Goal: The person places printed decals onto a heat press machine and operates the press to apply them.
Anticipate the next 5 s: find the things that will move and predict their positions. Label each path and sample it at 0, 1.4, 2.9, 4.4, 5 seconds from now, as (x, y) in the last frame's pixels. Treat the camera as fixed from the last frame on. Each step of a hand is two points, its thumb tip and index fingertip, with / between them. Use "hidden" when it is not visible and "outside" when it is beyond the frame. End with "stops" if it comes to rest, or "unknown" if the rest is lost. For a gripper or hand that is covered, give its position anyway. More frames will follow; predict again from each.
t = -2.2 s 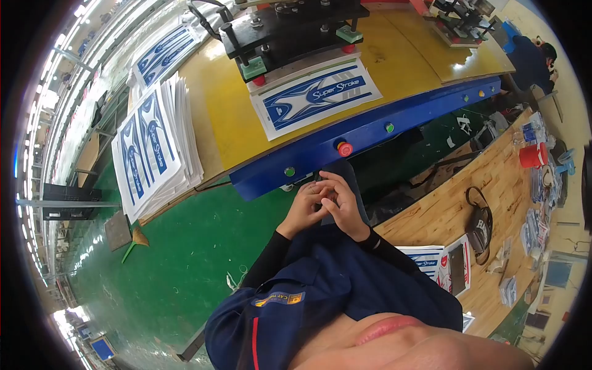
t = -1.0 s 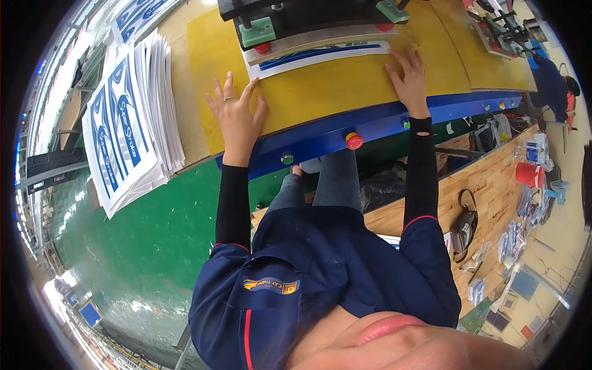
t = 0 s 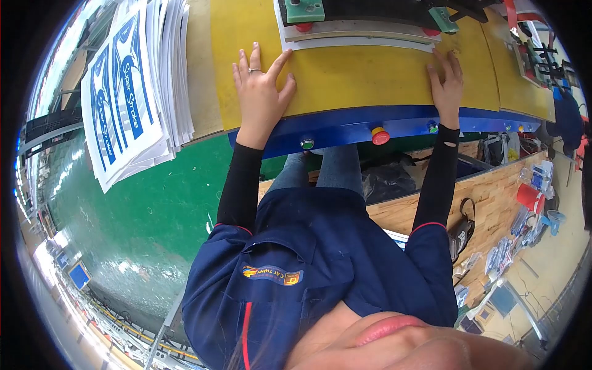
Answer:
left hand: (290, 75)/(290, 49) (288, 74)/(292, 50) (289, 74)/(291, 51) (287, 73)/(290, 50) (307, 142)/(307, 100)
right hand: (430, 65)/(434, 49) (428, 66)/(434, 50) (431, 66)/(435, 50) (429, 66)/(434, 51) (420, 127)/(444, 123)

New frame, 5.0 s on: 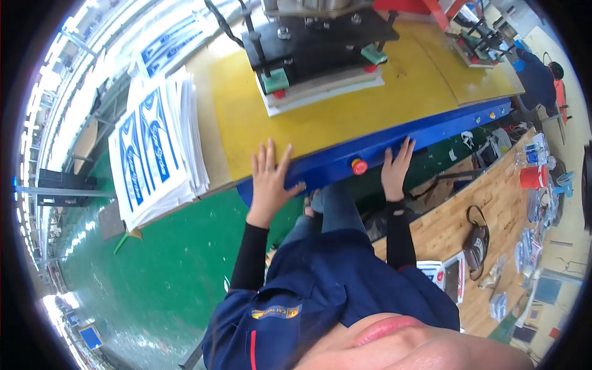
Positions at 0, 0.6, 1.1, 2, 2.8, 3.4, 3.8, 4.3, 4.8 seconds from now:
left hand: (298, 182)/(290, 146) (300, 192)/(292, 171) (310, 240)/(308, 231) (310, 254)/(308, 248) (314, 252)/(315, 247) (269, 164)/(267, 163) (266, 134)/(262, 120) (273, 130)/(268, 114) (279, 143)/(276, 125)
right hand: (391, 149)/(409, 137) (407, 165)/(409, 153) (295, 228)/(288, 218) (288, 261)/(284, 238) (316, 250)/(311, 242) (333, 223)/(328, 218) (333, 204)/(332, 204) (317, 218)/(316, 218) (317, 222)/(317, 223)

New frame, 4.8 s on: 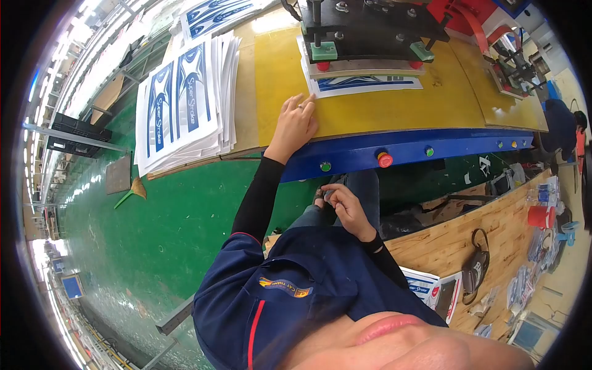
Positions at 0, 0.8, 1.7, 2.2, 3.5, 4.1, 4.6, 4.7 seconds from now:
blue and white SuperStroke decal sheet: (364, 83) (305, 96) (225, 121) (180, 99) (174, 105) stops
blue and white SuperStroke decal sheet: (420, 285) (420, 285) (420, 285) (420, 285) (420, 292) (456, 219) (347, 139) (352, 129)
left hand: (314, 120)/(315, 102) (297, 159)/(306, 167) (176, 134)/(175, 103) (154, 110)/(132, 96) (235, 145)/(241, 136) (379, 219)/(378, 206) (292, 136)/(286, 122) (296, 128)/(290, 115)
right hand: (336, 203)/(336, 205) (347, 160)/(343, 144) (380, 178)/(375, 180) (437, 247)/(445, 246) (397, 280)/(403, 273) (443, 178)/(447, 173) (374, 137)/(375, 119) (381, 128)/(380, 110)

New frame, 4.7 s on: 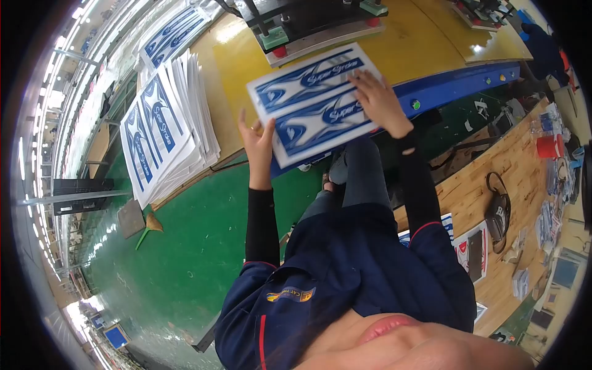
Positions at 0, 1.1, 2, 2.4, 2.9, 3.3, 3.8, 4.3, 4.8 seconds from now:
blue and white SuperStroke decal sheet: (319, 103) (320, 63) (318, 66) (324, 63) (329, 64) (329, 67) (329, 69) stops
left hand: (270, 120)/(262, 109) (283, 98)/(281, 83) stops
right hand: (356, 94)/(350, 77) (393, 56)/(386, 45) stops

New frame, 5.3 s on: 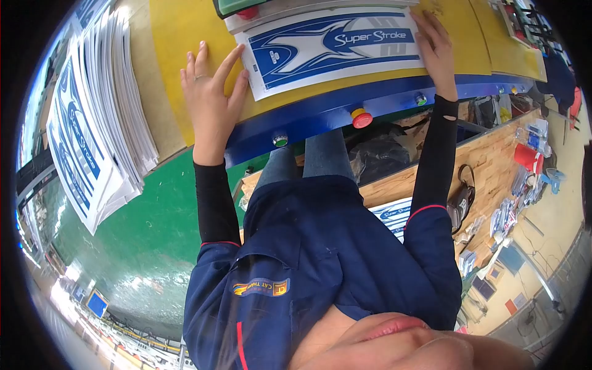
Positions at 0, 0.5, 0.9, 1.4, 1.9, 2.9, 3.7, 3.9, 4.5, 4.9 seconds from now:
left hand: (245, 72)/(244, 46) (245, 71)/(244, 46) (238, 70)/(238, 47) (286, 143)/(280, 104) (279, 143)/(271, 113) (276, 187)/(273, 181) (273, 183)/(269, 177) (272, 180)/(268, 175) (289, 192)/(290, 182) (315, 188)/(324, 180)
right hand: (420, 34)/(413, 15) (418, 34)/(413, 16) (426, 32)/(423, 15) (400, 115)/(428, 103) (416, 118)/(431, 108) outside outside outside outside (387, 369)/outside

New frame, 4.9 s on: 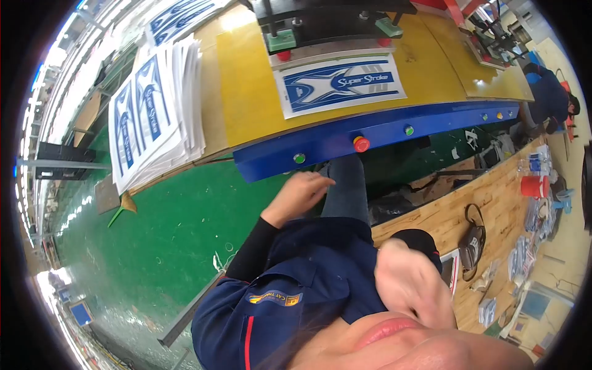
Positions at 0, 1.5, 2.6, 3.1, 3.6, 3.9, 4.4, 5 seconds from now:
blue and white SuperStroke decal sheet: (339, 84) (332, 68) stops
left hand: (324, 190)/(331, 184) (280, 99)/(280, 82) stops
right hand: (400, 344)/(416, 351) (390, 74)/(389, 65) (395, 77)/(394, 66) (395, 73)/(395, 65) (394, 73)/(394, 63) (397, 78)/(395, 65) (392, 79)/(392, 65) (392, 76)/(391, 64)

